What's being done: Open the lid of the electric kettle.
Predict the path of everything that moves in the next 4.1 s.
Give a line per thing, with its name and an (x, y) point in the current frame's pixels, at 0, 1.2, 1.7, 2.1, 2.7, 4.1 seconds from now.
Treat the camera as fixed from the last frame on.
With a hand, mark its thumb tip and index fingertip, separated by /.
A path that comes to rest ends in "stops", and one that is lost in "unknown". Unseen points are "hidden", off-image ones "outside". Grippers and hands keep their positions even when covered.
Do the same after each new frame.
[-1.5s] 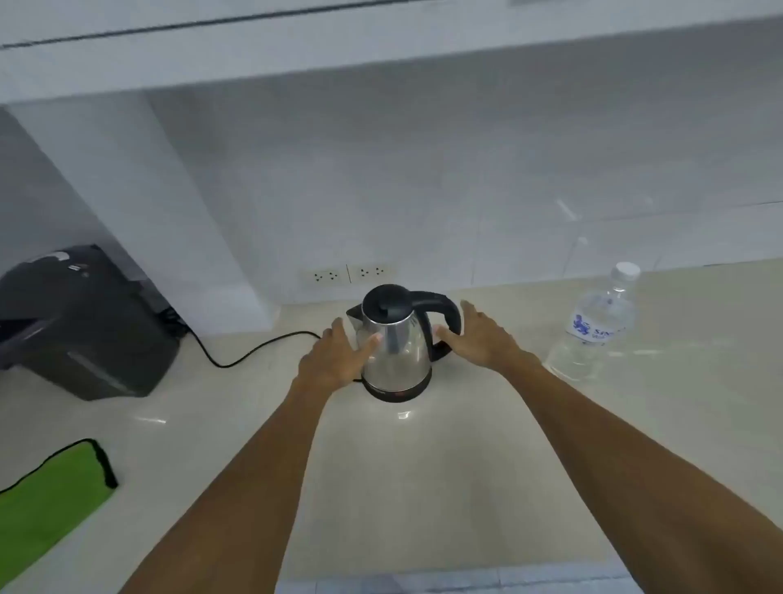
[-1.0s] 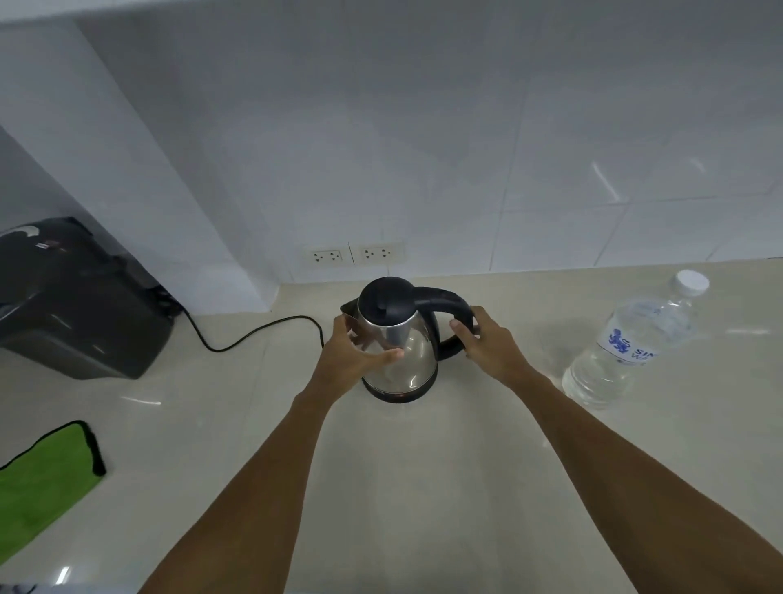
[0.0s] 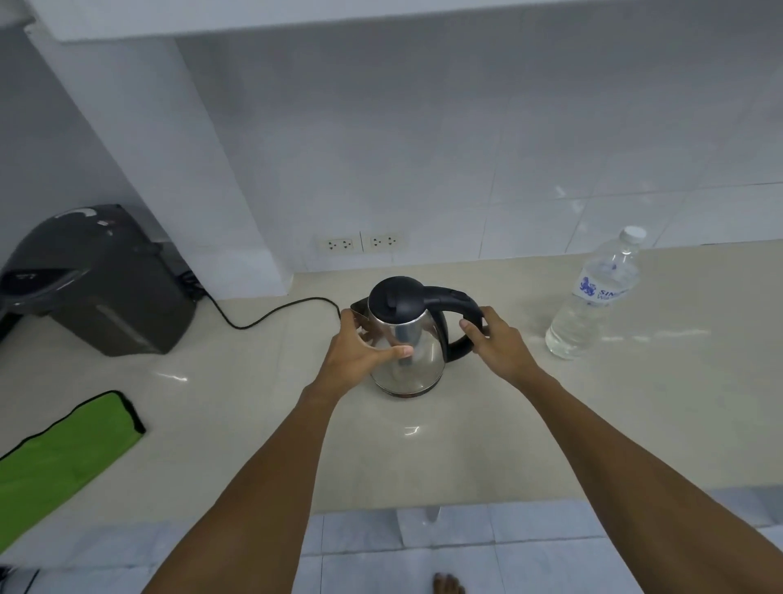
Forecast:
stainless steel electric kettle: (405, 338) (395, 394) (389, 402) (387, 402) (390, 399) (395, 397)
left hand: (411, 349)/(372, 312) (403, 414)/(361, 374) stops
right hand: (464, 320)/(469, 317) (457, 379)/(461, 369) (364, 355)/(390, 327) (377, 351)/(391, 332) (381, 343)/(392, 323) (465, 342)/(456, 334)

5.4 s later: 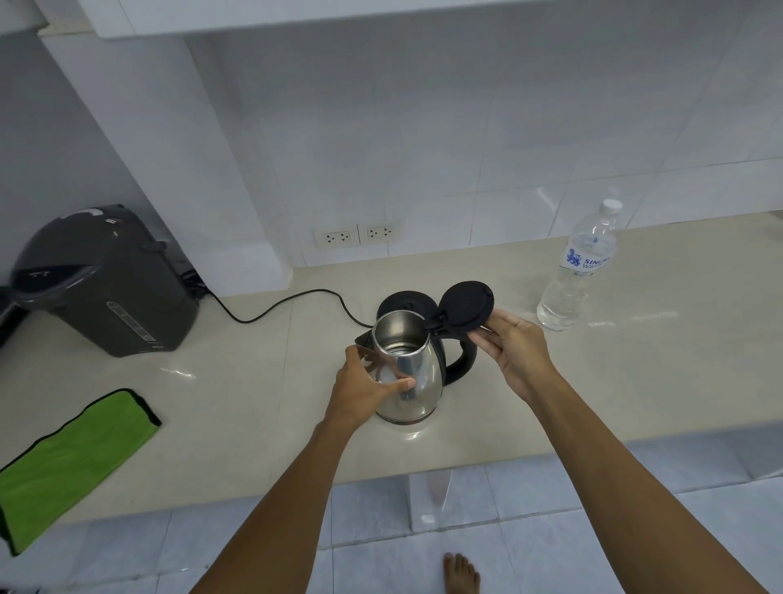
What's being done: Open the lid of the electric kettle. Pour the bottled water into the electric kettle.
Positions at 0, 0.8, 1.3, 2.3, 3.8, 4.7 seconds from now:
clear plastic Singha water bottle: (579, 268) (579, 268) (579, 268) (584, 265) (456, 386) (302, 406)
white bottle cap: (611, 206) (611, 206) (611, 206) hidden (498, 261) (443, 297)
left hand: (413, 385)/(374, 353) (478, 356)/(426, 299) (599, 321)/(540, 263) (604, 282)/(567, 270) (489, 397)/(466, 355) (346, 405)/(333, 376)
right hand: (479, 316)/(472, 311) (540, 335)/(548, 302) (629, 276)/(639, 240) (597, 203)/(619, 202) (478, 265)/(488, 276) (443, 300)/(425, 299)

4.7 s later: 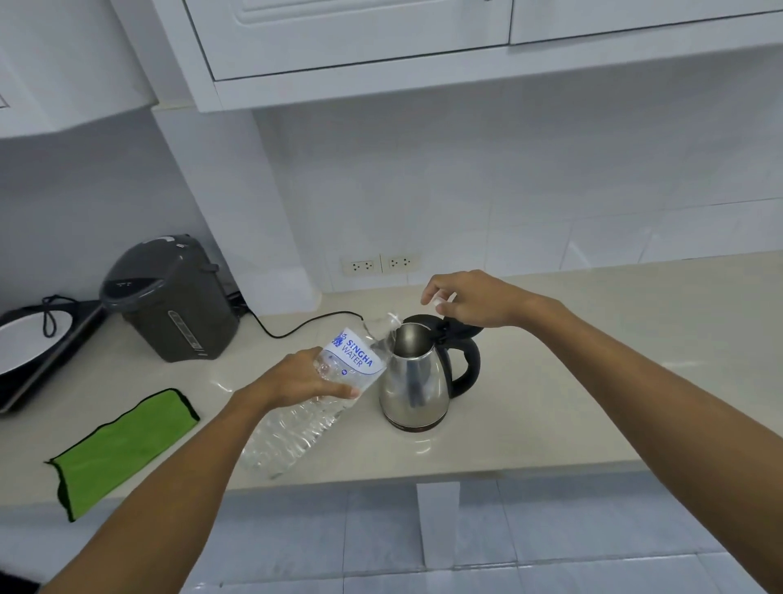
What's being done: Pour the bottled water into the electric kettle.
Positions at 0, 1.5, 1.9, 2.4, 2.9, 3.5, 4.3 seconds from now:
clear plastic Singha water bottle: (321, 394) (318, 396) (320, 397) (318, 398) (316, 398) (316, 397) (345, 393)
white bottle cap: (439, 300) (454, 301) (456, 307) (454, 310) (453, 311) (450, 313) (436, 310)
left hand: (357, 392)/(348, 370) (350, 403)/(335, 376) (353, 403)/(337, 376) (350, 405)/(334, 378) (349, 404)/(332, 377) (349, 403)/(332, 376) (380, 397)/(362, 366)
right hand: (440, 303)/(425, 303) (457, 309)/(442, 307) (458, 313)/(442, 312) (457, 315)/(442, 316) (452, 316)/(440, 317) (449, 317)/(437, 319) (440, 321)/(425, 307)

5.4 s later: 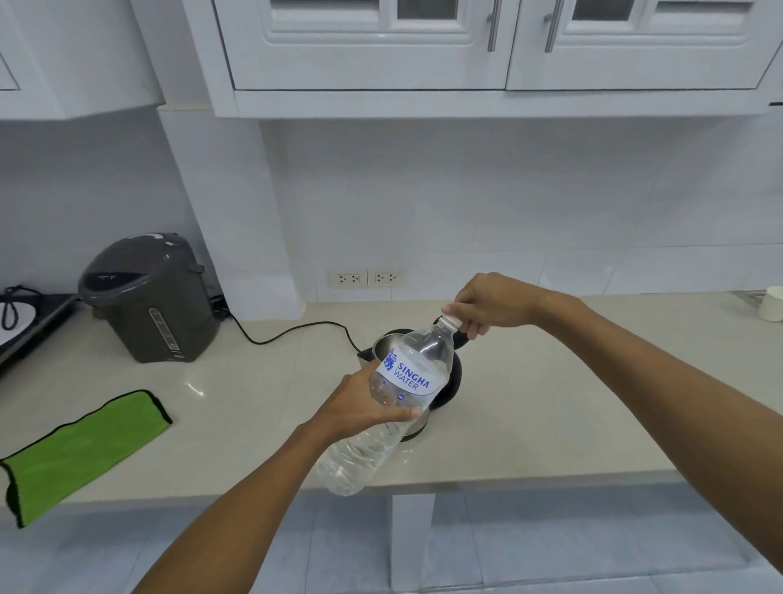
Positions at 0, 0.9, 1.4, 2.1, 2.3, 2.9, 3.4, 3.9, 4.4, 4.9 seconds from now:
clear plastic Singha water bottle: (391, 404) (381, 405) (384, 405) (441, 404) (488, 393) (551, 334) (560, 297) (562, 293) (554, 301) (554, 301)
white bottle cap: (450, 320) (439, 318) (444, 319) (505, 318) (521, 318) (562, 288) (563, 262) (566, 259) (575, 252) (575, 252)
left hand: (420, 413)/(404, 373) (412, 411)/(394, 374) (413, 412)/(397, 372) (473, 413)/(451, 376) (514, 408)/(485, 377) (563, 352)/(537, 336) (571, 313)/(548, 297) (571, 312)/(545, 300) (580, 289)/(540, 264) (520, 281)/(480, 247)
right hand: (444, 308)/(463, 329) (437, 311)/(443, 319) (427, 310)/(455, 325) (470, 303)/(491, 334) (491, 329)/(510, 327) (551, 312)/(559, 290) (561, 283)/(565, 262) (562, 278)/(569, 260) (582, 278)/(600, 260) (535, 292)/(551, 246)

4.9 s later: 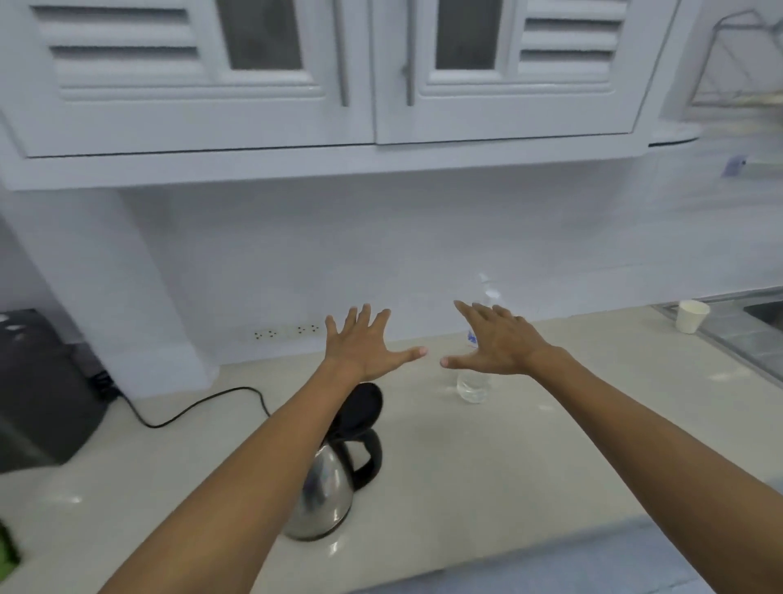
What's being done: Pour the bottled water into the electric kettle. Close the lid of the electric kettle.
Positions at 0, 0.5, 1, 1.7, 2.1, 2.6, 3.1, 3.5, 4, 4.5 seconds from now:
stainless steel electric kettle: (322, 484) (322, 484) (305, 478) (306, 478) (305, 480) (307, 481) (307, 474) (312, 471) (313, 470) (321, 406)
left hand: (425, 348)/(385, 306) (312, 435)/(278, 393) (298, 473)/(274, 430) (293, 477)/(270, 436) (292, 478)/(269, 435) (292, 478)/(267, 434) (293, 477)/(268, 429) (296, 486)/(273, 445) (302, 486)/(278, 453) (310, 416)/(288, 385)
right hand: (440, 362)/(459, 301) (354, 445)/(361, 362) (333, 438)/(329, 368) (277, 469)/(267, 414) (281, 475)/(271, 422) (283, 477)/(273, 424) (289, 473)/(291, 405) (347, 458)/(363, 425) (366, 444)/(365, 429) (373, 380)/(372, 369)

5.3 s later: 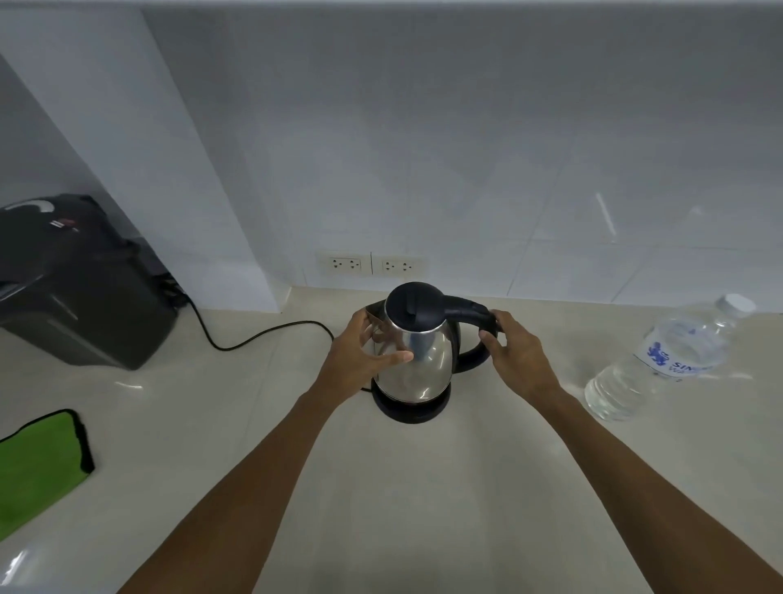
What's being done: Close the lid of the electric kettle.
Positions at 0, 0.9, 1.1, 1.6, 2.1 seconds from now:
stainless steel electric kettle: (415, 347) (415, 362) stops
left hand: (410, 357)/(386, 315) (410, 376)/(386, 327) stops
right hand: (485, 333)/(484, 321) (485, 350)/(487, 335) (483, 350)/(486, 336) (493, 321)/(482, 333) (493, 323)/(483, 335)

